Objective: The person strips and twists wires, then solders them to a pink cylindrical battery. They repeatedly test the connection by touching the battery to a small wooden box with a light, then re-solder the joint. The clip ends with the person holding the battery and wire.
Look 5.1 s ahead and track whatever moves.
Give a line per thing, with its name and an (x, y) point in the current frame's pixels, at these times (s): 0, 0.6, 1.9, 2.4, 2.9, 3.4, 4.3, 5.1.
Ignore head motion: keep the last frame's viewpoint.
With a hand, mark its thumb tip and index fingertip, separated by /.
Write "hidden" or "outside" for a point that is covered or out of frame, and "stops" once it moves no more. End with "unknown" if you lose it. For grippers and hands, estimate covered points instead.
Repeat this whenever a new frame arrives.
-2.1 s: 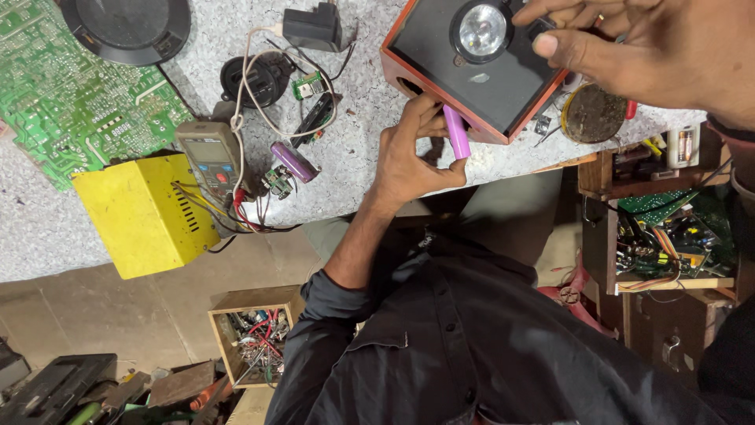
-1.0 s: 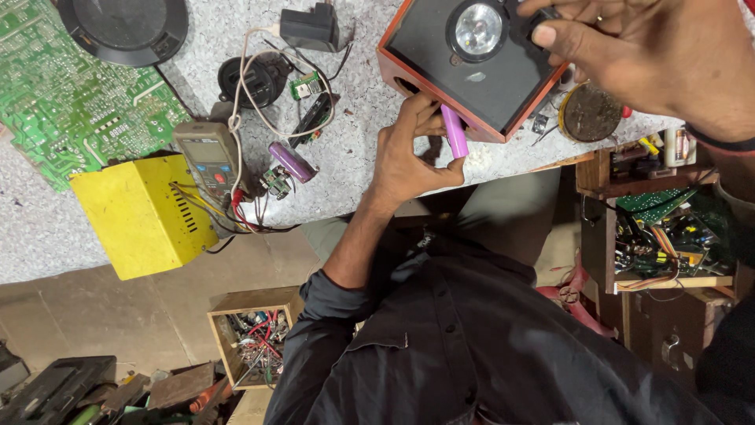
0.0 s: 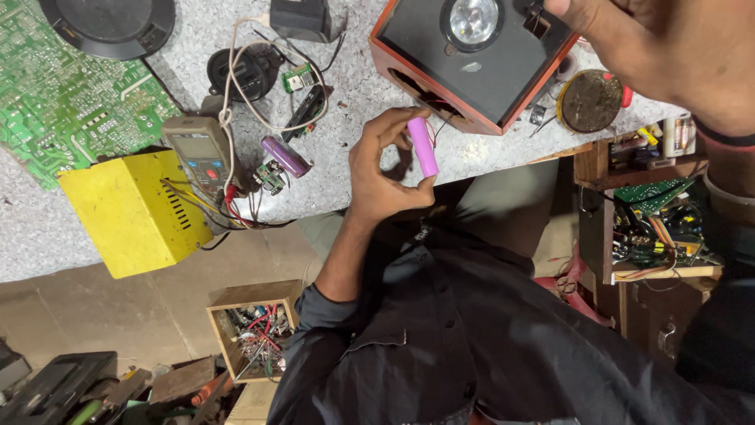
small black rocker switch: (541, 8) (546, 14) (534, 25) (531, 27) (532, 27) (527, 28) (531, 26) (531, 24)
left hand: (435, 169)/(407, 111) (423, 178)/(395, 122) stops
right hand: (558, 4)/(596, 36) (582, 16)/(585, 24) unknown

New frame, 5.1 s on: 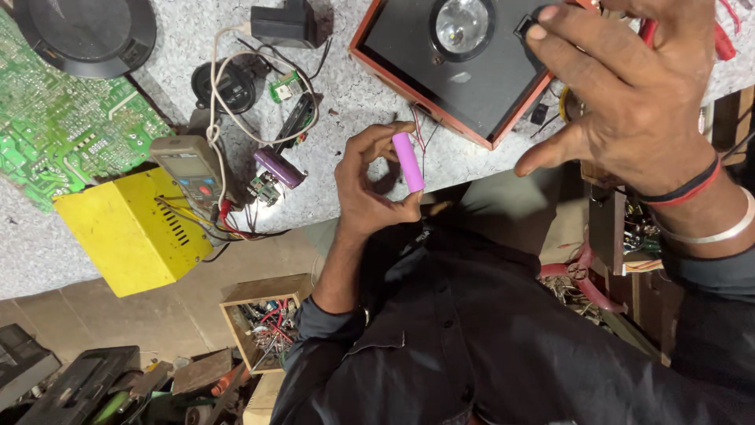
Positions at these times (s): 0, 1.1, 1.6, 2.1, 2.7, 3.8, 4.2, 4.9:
pink cylindrical battery: (408, 162) (407, 159) (409, 155) (409, 151) (416, 150) (436, 105) stops
wooden box with round light: (454, 54) (458, 53) (458, 53) (458, 53) (458, 53) (458, 53) (458, 53) (465, 22)
small black rocker switch: (526, 28) (529, 26) (527, 28) (529, 32) (536, 36) (539, 52) stops
left hand: (421, 185)/(389, 128) (419, 180)/(387, 125) (420, 179)/(389, 121) (423, 175)/(392, 119) (430, 174)/(401, 114) (448, 130)/(417, 64) stops
right hand: (515, 174)/(540, 32) (527, 157)/(550, 24) (541, 146)/(568, 25) (524, 139)/(549, 24) (522, 141)/(549, 26) outside/(567, 408) (559, 216)/(530, 163) (565, 70)/(522, 6)

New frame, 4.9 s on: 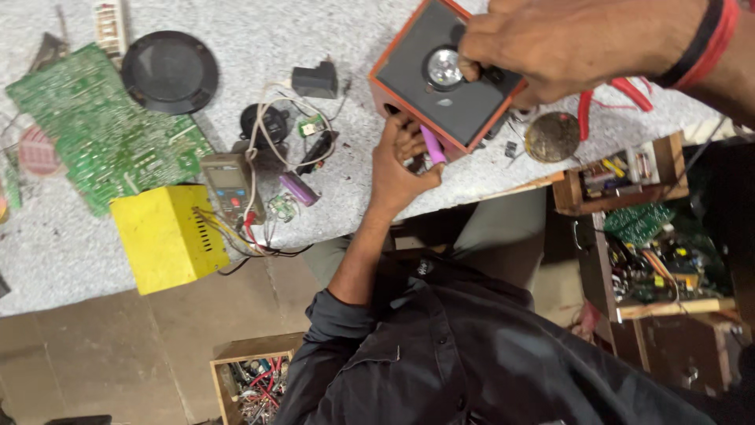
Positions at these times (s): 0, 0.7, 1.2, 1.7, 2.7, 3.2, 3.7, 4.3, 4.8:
wooden box with round light: (446, 74) (435, 89) (441, 91) stops
red-handled screwdriver: hidden hidden (629, 79) (601, 70) (548, 54) (503, 54) (582, 66) (678, 51) (574, 77)
left hand: (443, 165)/(416, 110) (439, 175)/(420, 129) (442, 171)/(423, 122) (444, 172)/(422, 118) (442, 169)/(421, 129) stops

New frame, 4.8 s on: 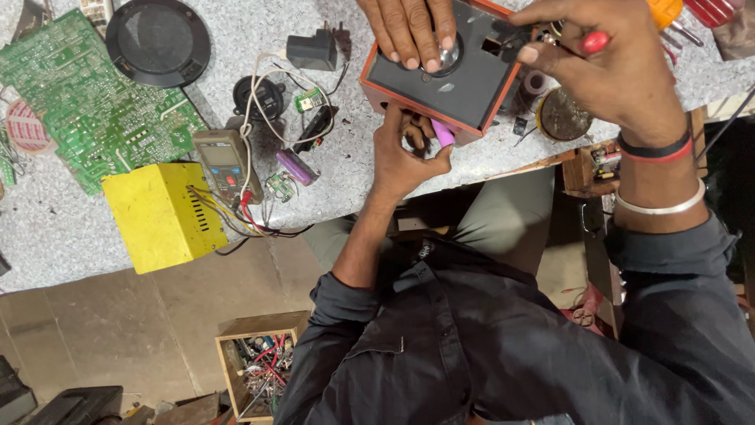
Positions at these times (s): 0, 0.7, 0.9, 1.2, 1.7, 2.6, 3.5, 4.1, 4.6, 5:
small black rocker switch: (514, 45) (528, 77) (527, 78) (533, 73) (534, 60) (532, 62) (525, 75) (524, 80) (524, 77) (525, 73)
red-handled screwdriver: (595, 42) (567, 60) (563, 53) (571, 47) (573, 40) (562, 54) (566, 66) (564, 95) (561, 108) (566, 98)
left hand: (452, 150)/(425, 105) (452, 148)/(424, 101) (451, 149)/(424, 103) (450, 149)/(420, 92) (450, 149)/(420, 89) (454, 150)/(423, 90) (455, 149)/(427, 97) (454, 151)/(424, 92) (452, 151)/(427, 100) (452, 150)/(424, 94)
right hand: (530, 59)/(530, 28) (542, 91)/(542, 60) (541, 83)/(537, 65) (546, 79)/(542, 63) (540, 68)/(542, 52) (529, 84)/(545, 39) (522, 84)/(534, 60) (519, 76)/(530, 63) (508, 110)/(550, 49) (513, 90)/(534, 52)

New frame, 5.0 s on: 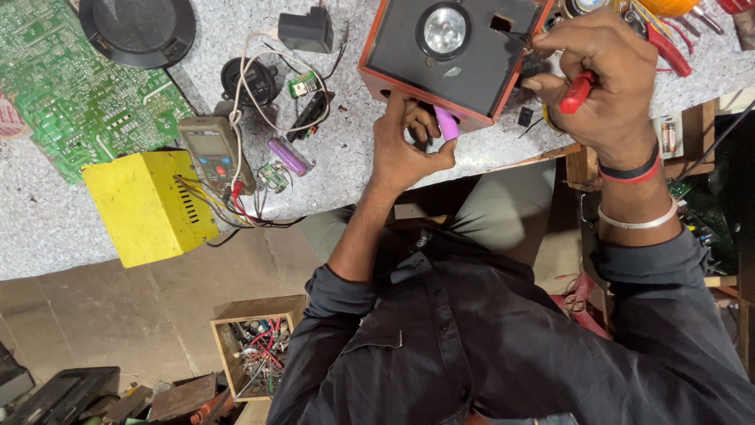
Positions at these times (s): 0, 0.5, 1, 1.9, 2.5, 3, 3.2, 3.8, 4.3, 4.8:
small black rocker switch: (534, 64) (531, 69) (527, 56) (533, 63) (531, 54) (535, 51) (537, 49) (536, 49) (538, 7) (515, 17)
red-handled screwdriver: (577, 92) (574, 104) (572, 96) (584, 97) (580, 82) (589, 84) (591, 79) (613, 68) (599, 37) outside
right hand: (521, 81)/(546, 41) (516, 72)/(528, 51) (516, 76)/(540, 36) (523, 68)/(541, 42) (528, 54)/(536, 46) (532, 63)/(538, 32) (536, 59)/(538, 33) (541, 55)/(569, 9) (534, 26)/(567, 26) (508, 17)/(528, 16)

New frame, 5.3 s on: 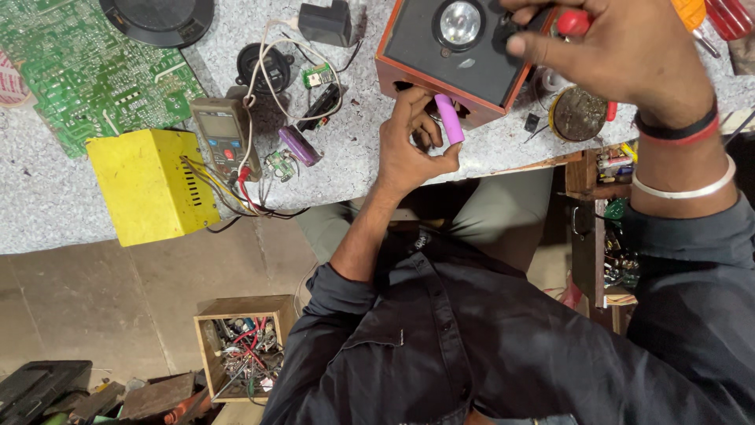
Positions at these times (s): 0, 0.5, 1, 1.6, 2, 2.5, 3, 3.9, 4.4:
pink cylindrical battery: (449, 119) (450, 120) (451, 119) (450, 120) (451, 119) (452, 120) (451, 119) (429, 126) (416, 168)
wooden box with round light: (461, 47) (460, 45) (460, 46) (460, 48) (460, 48) (461, 48) (458, 48) (450, 98) (450, 98)
red-handled screwdriver: (573, 24) (558, 42) (546, 46) (544, 32) (549, 35) (554, 33) (556, 28) (585, 32) hidden
left hand: (459, 146)/(434, 89) (459, 147)/(434, 90) (460, 147)/(434, 91) (460, 146)/(435, 90) (459, 147)/(434, 90) (461, 147)/(435, 90) (460, 146)/(435, 88) (441, 157)/(416, 103) (435, 190)/(393, 144)
right hand: (525, 50)/(530, 19) (512, 61)/(518, 25) (520, 45)/(517, 20) (517, 48)/(517, 23) (527, 46)/(518, 25) (528, 47)/(519, 22) (525, 49)/(523, 20) (571, 31)/(576, 35) unknown

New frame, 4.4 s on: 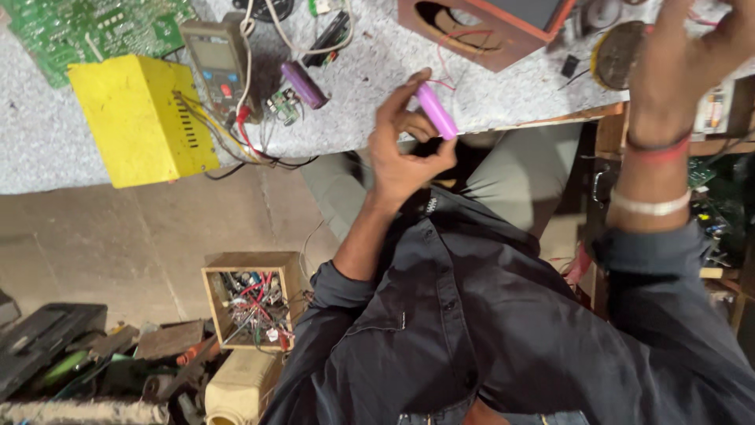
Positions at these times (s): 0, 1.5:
pink cylindrical battery: (435, 112) (484, 81)
left hand: (454, 139)/(411, 82) (494, 124)/(498, 86)

